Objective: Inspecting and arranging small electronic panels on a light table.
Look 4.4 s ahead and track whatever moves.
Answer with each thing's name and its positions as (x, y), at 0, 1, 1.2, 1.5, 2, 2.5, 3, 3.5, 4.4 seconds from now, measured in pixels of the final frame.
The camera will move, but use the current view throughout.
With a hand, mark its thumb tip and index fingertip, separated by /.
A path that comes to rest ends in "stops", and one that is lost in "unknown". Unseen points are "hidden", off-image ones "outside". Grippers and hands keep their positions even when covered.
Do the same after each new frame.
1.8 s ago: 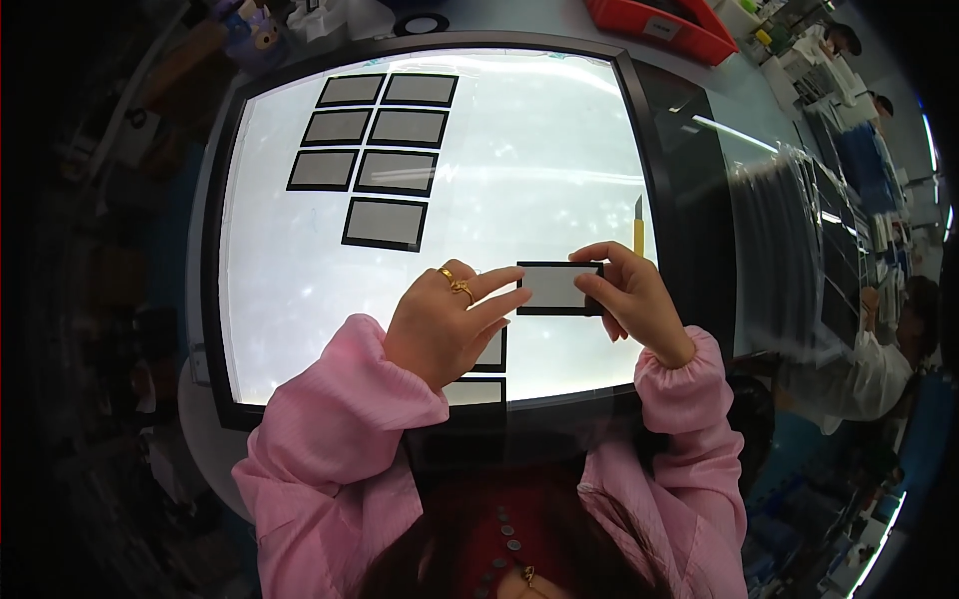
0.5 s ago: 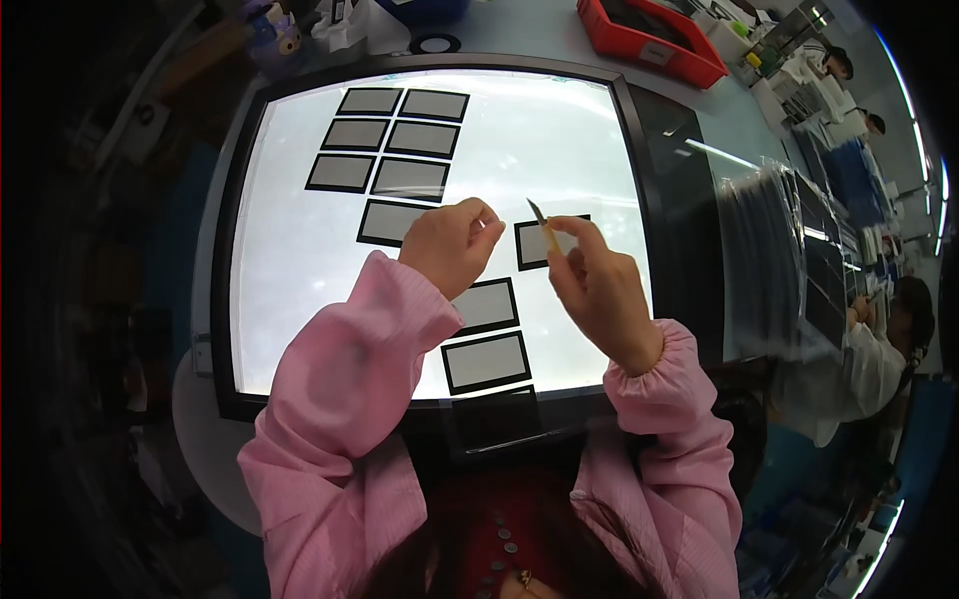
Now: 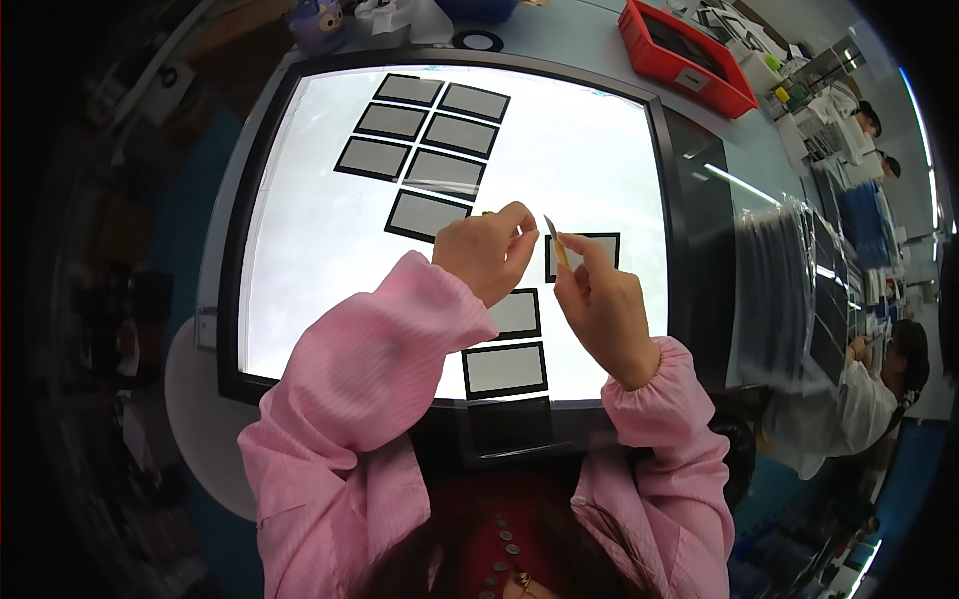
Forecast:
single black-framed panel: (584, 255) (584, 255) (584, 255) (584, 255) (584, 255) (584, 255) (584, 255) (597, 263) (634, 281)
yellow craft knife: (559, 249) (550, 243) (548, 246) (554, 255) (554, 281) (653, 236) (653, 219) stops
left hand: (528, 234)/(521, 234) (532, 232)/(522, 238) (525, 231)/(517, 237) (533, 233)/(524, 239) (526, 227)/(516, 233) (528, 234)/(516, 242) (541, 244)/(533, 247) (540, 249)/(530, 239) (552, 244)/(569, 185)
right hand: (564, 270)/(566, 240) (549, 256)/(549, 229) (547, 265)/(547, 238) (552, 267)/(551, 239) (555, 299)/(552, 273) (655, 248)/(653, 226) (594, 235)/(604, 201) (572, 280)/(587, 223) (599, 270)/(605, 268)

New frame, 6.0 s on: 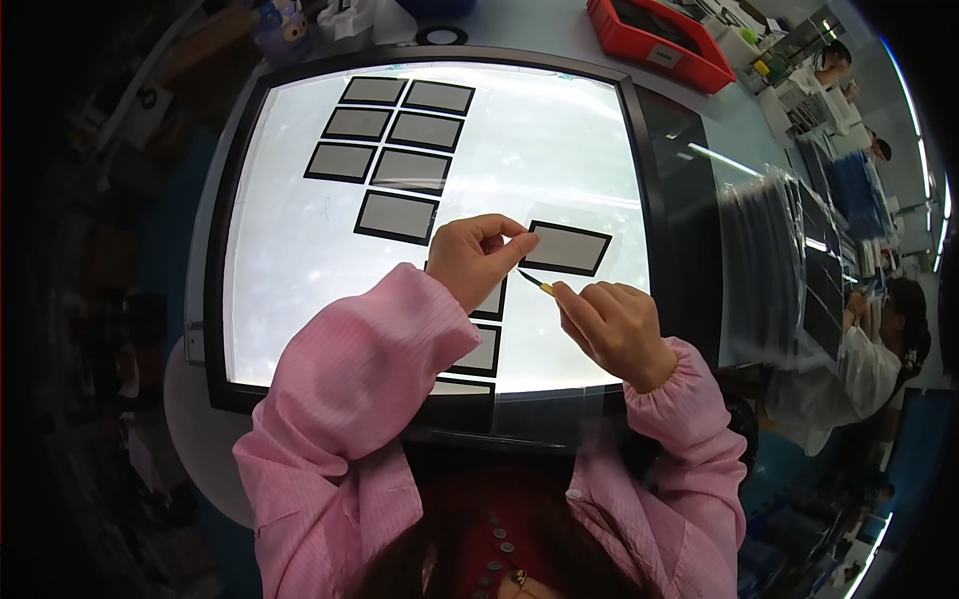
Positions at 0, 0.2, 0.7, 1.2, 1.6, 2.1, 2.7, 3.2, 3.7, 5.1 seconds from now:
single black-framed panel: (565, 249) (564, 246) (567, 243) (562, 220) (564, 207) (477, 190) (562, 236) (560, 259) (631, 235) (537, 304)
yellow craft knife: (548, 289) (542, 283) (543, 279) (662, 243) (557, 315) (627, 128) (602, 200) stops
strip of three panels: (475, 350) (475, 350) (475, 350) (475, 350) (475, 350) (541, 118) stops
left hand: (530, 242)/(520, 247) (530, 243)/(521, 248) (530, 238)/(523, 246) (523, 223)/(516, 230) (510, 203)/(504, 208) (435, 170)/(439, 179) (515, 255)/(517, 239) (519, 296)/(544, 264) (480, 300)/(511, 261) (475, 314)/(502, 301)
right hand: (561, 304)/(560, 289) (556, 300)/(554, 283) (564, 294)/(557, 277) (665, 260)/(668, 252) (575, 314)/(576, 309) (633, 145)/(639, 142) (584, 231)/(583, 201) (561, 266)/(562, 241) (656, 223)/(642, 231) (569, 332)/(557, 299)

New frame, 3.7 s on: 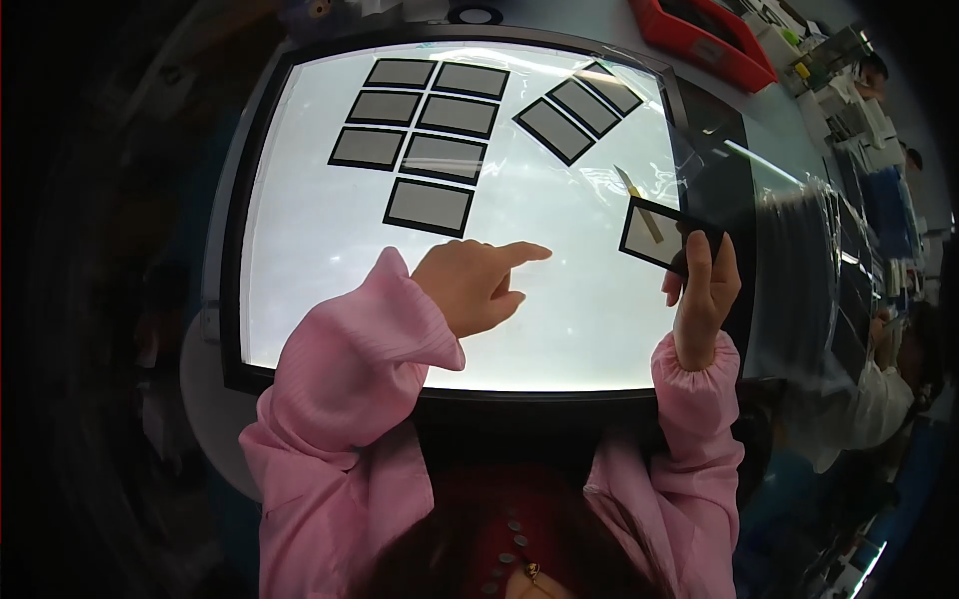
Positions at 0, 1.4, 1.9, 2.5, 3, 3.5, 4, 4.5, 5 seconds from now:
single black-framed panel: (670, 241) (564, 308) (566, 302) (563, 299) stops
left hand: (507, 297)/(542, 257) (501, 311)/(531, 300) (510, 315)/(533, 293) (508, 329)/(514, 278) (509, 330)/(526, 272) (506, 329)/(532, 291) (518, 324)/(534, 286) (524, 325)/(527, 265) (529, 321)/(542, 270)
right hand: (696, 230)/(680, 236) (597, 334)/(587, 301) (600, 329)/(592, 293) (599, 328)/(591, 291) (603, 313)/(594, 282) (597, 319)/(586, 287) (621, 292)/(620, 282) (623, 275)/(627, 250) (578, 312)/(582, 244)

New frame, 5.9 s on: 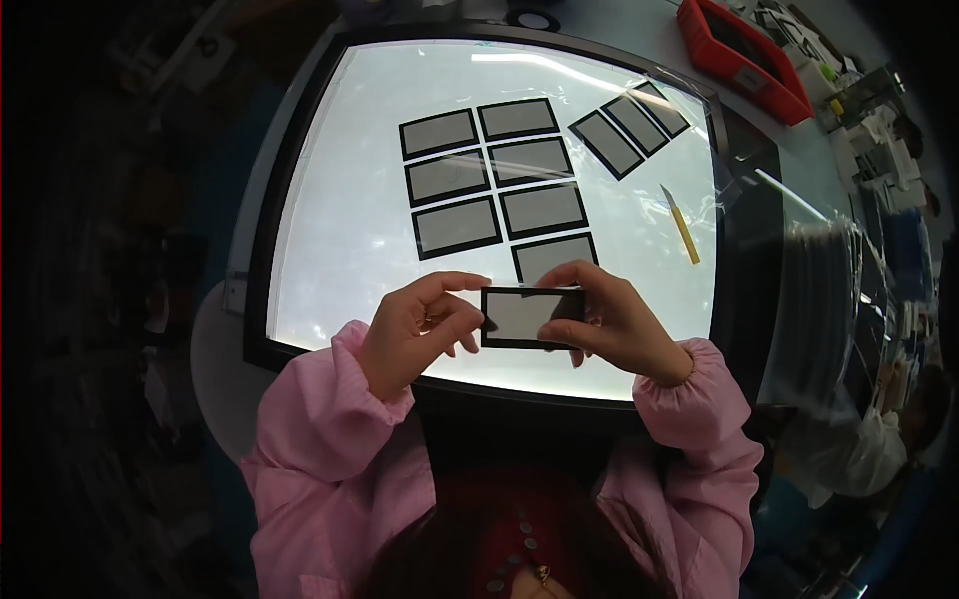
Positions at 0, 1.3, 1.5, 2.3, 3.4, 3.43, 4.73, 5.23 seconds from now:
single black-framed panel: (532, 317) (474, 288) (473, 289) (475, 290) (478, 289) (477, 289) (459, 283) (782, 318)
two-column sheet of panels: (493, 187) (493, 187) (493, 187) (493, 187) (493, 187) (493, 187) (494, 197) (759, 186)
left hand: (472, 315)/(476, 282) (429, 303)/(418, 255) (427, 303)/(418, 254) (432, 304)/(421, 257) (437, 308)/(443, 286) (438, 309)/(442, 287) (466, 323)/(494, 307) (446, 327)/(468, 316)
right hand: (546, 333)/(549, 283) (531, 321)/(526, 311) (531, 324)/(525, 312) (531, 320)/(527, 309) (548, 304)/(547, 285) (557, 297)/(557, 275) (579, 260)/(564, 245) (866, 229)/(857, 200)

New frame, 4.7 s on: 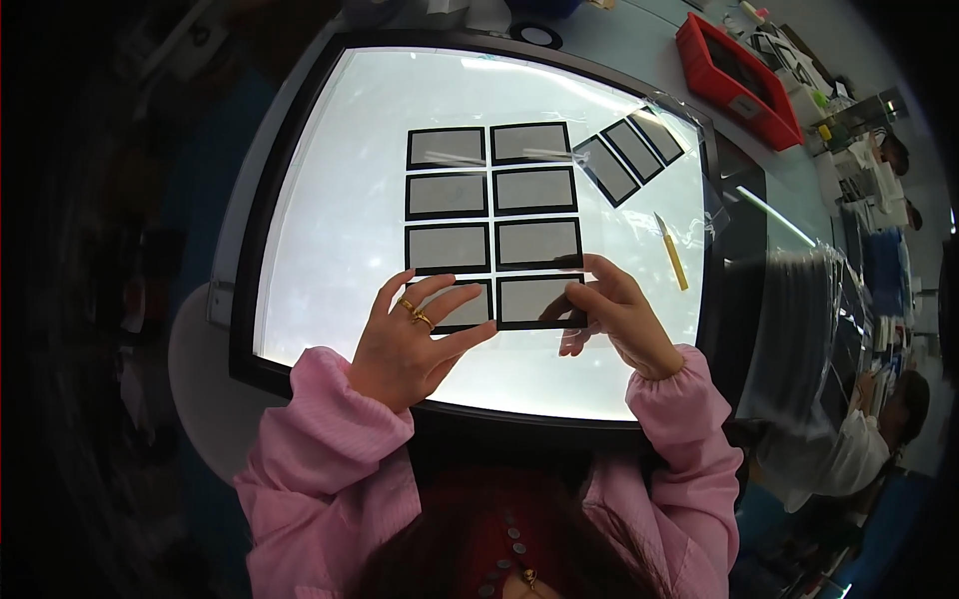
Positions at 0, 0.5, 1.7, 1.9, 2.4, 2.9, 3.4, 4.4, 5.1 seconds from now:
single black-framed panel: (451, 304) (766, 349) hidden hidden hidden hidden hidden hidden hidden
yellow craft knife: hidden hidden (641, 257) (660, 245) (642, 219) (608, 241) (570, 230) (711, 225) (627, 229)
strip of three panels: (632, 151) (632, 151) (583, 165) (550, 250) (545, 308) (549, 313) (555, 315) (524, 250) (511, 249)
two-column sheet of panels: (491, 219) (745, 223) hidden hidden hidden hidden hidden hidden hidden
small clear film offcut: hidden hidden hidden hidden (597, 204) (589, 205) (602, 200) (541, 111) (147, 284)
left hand: (457, 343)/(486, 329) (437, 347)/(460, 337) (570, 318)/(594, 287) (574, 426)/(596, 383) (540, 209)/(538, 196) (542, 238)/(550, 207) (551, 245)/(568, 205) (496, 182)/(507, 128) (127, 303)/(123, 294)
right hand: (571, 285)/(557, 268) (851, 269)/(845, 242) (650, 277)/(657, 276) (663, 267)/(665, 264) (652, 237)/(639, 227) (624, 253)/(624, 245) (590, 245)/(585, 230) (724, 233)/(723, 232) (640, 246)/(642, 241)

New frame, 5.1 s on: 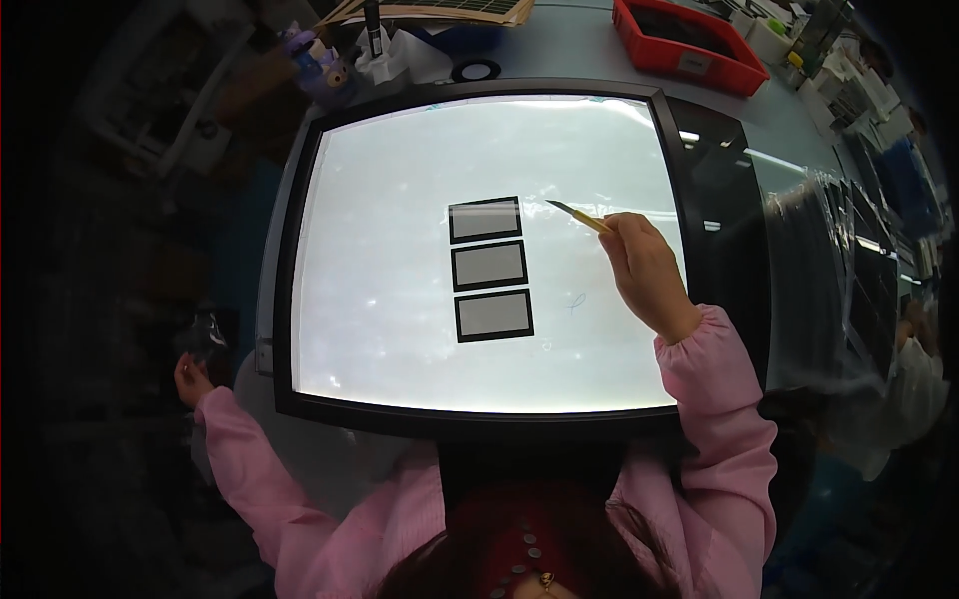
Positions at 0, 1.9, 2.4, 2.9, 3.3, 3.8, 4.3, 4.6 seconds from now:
yellow craft knife: (589, 222) (503, 240) (503, 235) (501, 233) (528, 222) (601, 201) (654, 187) (654, 187)
strip of three panels: (489, 265) (556, 279) (556, 277) (557, 276) (549, 262) (530, 250) (514, 240) (515, 232)
wide clear film offcut: (572, 270) (546, 185) (550, 176) (553, 170) (542, 164) (523, 151) (496, 133) (425, 178)
left hand: (188, 359)/(183, 352) (499, 256)/(508, 218) (498, 255)/(510, 214) (496, 254)/(511, 213) (483, 250)/(500, 205) (458, 237)/(475, 192) (445, 227)/(461, 184) (436, 226)/(438, 189)
right hand: (607, 235)/(610, 229) (547, 246)/(536, 237) (540, 242)/(529, 233) (541, 241)/(527, 231) (574, 234)/(557, 219) (634, 208)/(619, 198) (646, 202)/(659, 168) (589, 202)/(592, 186)

